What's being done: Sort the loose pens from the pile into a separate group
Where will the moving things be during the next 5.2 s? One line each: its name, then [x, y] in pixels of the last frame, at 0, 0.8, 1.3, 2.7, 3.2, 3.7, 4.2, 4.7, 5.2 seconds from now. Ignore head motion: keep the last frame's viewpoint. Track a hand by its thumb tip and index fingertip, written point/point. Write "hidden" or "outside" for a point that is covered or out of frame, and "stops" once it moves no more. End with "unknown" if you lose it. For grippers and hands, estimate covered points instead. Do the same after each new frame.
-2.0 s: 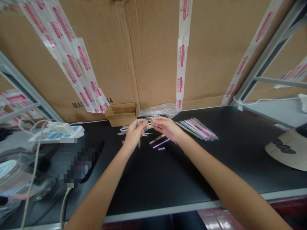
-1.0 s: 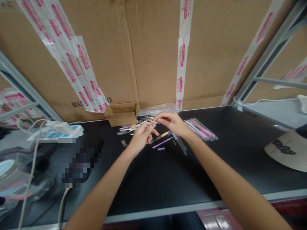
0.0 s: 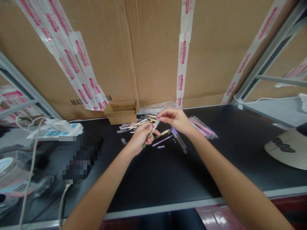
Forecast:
green pen: [151, 134] [152, 132] [151, 130] [154, 128] [153, 127] [153, 126] [153, 127] [154, 125] [151, 126]
left hand: [157, 124]/[156, 127] [158, 124]/[160, 129] [156, 127]/[157, 124] [154, 130]/[157, 124] [151, 129]/[156, 123] [149, 129]/[154, 124] [151, 129]/[155, 127] [151, 127]/[154, 124] [146, 129]/[150, 124]
right hand: [159, 120]/[158, 118] [158, 118]/[158, 116] [157, 119]/[161, 122] [162, 123]/[161, 122] [160, 121]/[160, 123] [158, 118]/[164, 128] [159, 120]/[165, 126] [160, 116]/[164, 123] [155, 119]/[162, 128]

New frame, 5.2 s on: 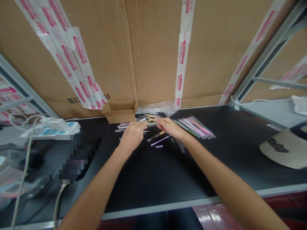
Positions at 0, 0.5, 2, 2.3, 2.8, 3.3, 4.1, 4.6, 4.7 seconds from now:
green pen: [149, 125] [152, 125] [169, 119] [169, 120] [168, 122] [167, 123] [167, 124] [175, 109] [186, 129]
left hand: [144, 128]/[148, 124] [151, 128]/[153, 125] [138, 117]/[144, 122] stops
right hand: [154, 118]/[161, 127] [157, 115]/[163, 125] [185, 100]/[182, 116] [183, 102]/[182, 116] [184, 100]/[181, 118] [182, 102]/[179, 119] [182, 102]/[178, 119] [171, 112]/[166, 105] [176, 113]/[173, 108]

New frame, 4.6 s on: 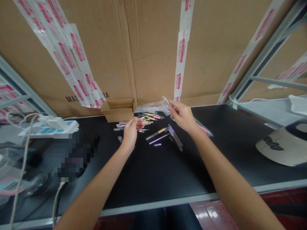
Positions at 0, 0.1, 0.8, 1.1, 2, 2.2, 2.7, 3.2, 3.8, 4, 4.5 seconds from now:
green pen: [173, 108] [185, 128] stops
clear pen barrel: hidden hidden hidden hidden hidden hidden [138, 117] [140, 117] [142, 118] [143, 118] [151, 120]
left hand: [139, 115]/[143, 122] [139, 115]/[143, 122] [135, 115]/[140, 120] [129, 114]/[135, 118] [130, 114]/[133, 119] [131, 115]/[134, 119] [145, 120]/[145, 118] [147, 121]/[147, 123] [147, 122]/[148, 124] [148, 122]/[149, 125] [153, 127]/[153, 128]
right hand: [169, 110]/[164, 104] [175, 112]/[171, 107] [189, 122]/[186, 120] [187, 118]/[183, 117] [150, 125]/[148, 123] [151, 124]/[149, 122] [150, 122]/[150, 124] [173, 138]/[173, 137] [168, 136]/[168, 135] [166, 132]/[167, 132] [162, 114]/[160, 108]

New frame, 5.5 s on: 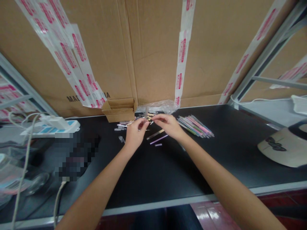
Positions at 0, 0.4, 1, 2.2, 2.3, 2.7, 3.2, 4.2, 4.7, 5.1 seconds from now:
clear pen barrel: [146, 118] [139, 114] [136, 113] [154, 123] [154, 123] [152, 123] [137, 115] [139, 120] [136, 118] [130, 116]
white pen refill: hidden hidden [149, 117] [171, 99] [168, 102] [155, 118] [138, 114] [139, 119] [136, 117] [130, 114]
left hand: [148, 123]/[149, 123] [143, 118]/[143, 118] [142, 118]/[142, 118] [153, 129]/[155, 129] [153, 129]/[155, 129] [154, 129]/[155, 128] [143, 119]/[143, 117] [149, 123]/[147, 123] [146, 120]/[145, 121] [138, 116]/[138, 117]
right hand: [155, 121]/[150, 121] [147, 131]/[143, 132] [157, 123]/[153, 121] [162, 110]/[161, 110] [160, 112]/[160, 111] [158, 114]/[154, 113] [152, 124]/[148, 124] [150, 123]/[152, 122] [145, 119]/[148, 121] [142, 131]/[139, 130]

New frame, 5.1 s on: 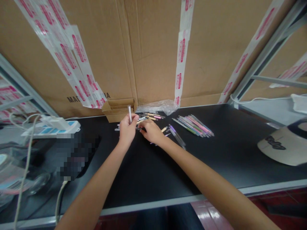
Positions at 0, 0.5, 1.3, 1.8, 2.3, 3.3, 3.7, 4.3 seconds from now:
clear pen barrel: [130, 116] [131, 115] [134, 116] [137, 118] [139, 120] [141, 120] stops
white pen refill: [130, 114] [131, 114] [134, 115] [137, 116] [140, 119] [142, 119] stops
left hand: [138, 116]/[138, 117] [139, 117]/[139, 117] [142, 117]/[142, 119] [142, 119]/[143, 120] [144, 120]/[144, 123] [147, 121]/[148, 123] stops
right hand: [142, 131]/[139, 130] [144, 133]/[142, 134] [164, 138]/[161, 143] [162, 141]/[162, 144] [164, 136]/[163, 138] [151, 129]/[148, 126] [152, 128]/[152, 126] [152, 130]/[152, 128]

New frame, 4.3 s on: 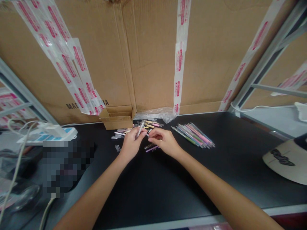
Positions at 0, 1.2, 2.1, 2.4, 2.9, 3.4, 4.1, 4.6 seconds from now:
clear pen barrel: [140, 130] [142, 132] [137, 127] [134, 126] [132, 125] [135, 129] [144, 134] [144, 130]
white pen refill: [140, 129] [143, 131] [138, 126] [135, 125] [132, 124] [136, 127] [145, 133] [145, 129]
clear pen cap: [118, 148] [118, 148] hidden hidden [148, 134] [147, 135] hidden hidden
left hand: [145, 132]/[147, 133] [147, 134]/[149, 133] [141, 130]/[142, 127] [140, 129]/[141, 126] [142, 128]/[141, 126] [145, 131]/[145, 128] [147, 134]/[150, 137] [147, 130]/[148, 130]
right hand: [148, 140]/[149, 138] [148, 138]/[148, 136] [124, 151]/[117, 150] [126, 155]/[123, 155] [150, 135]/[148, 137] [147, 136]/[147, 137] [147, 137]/[148, 137] [152, 132]/[153, 129]

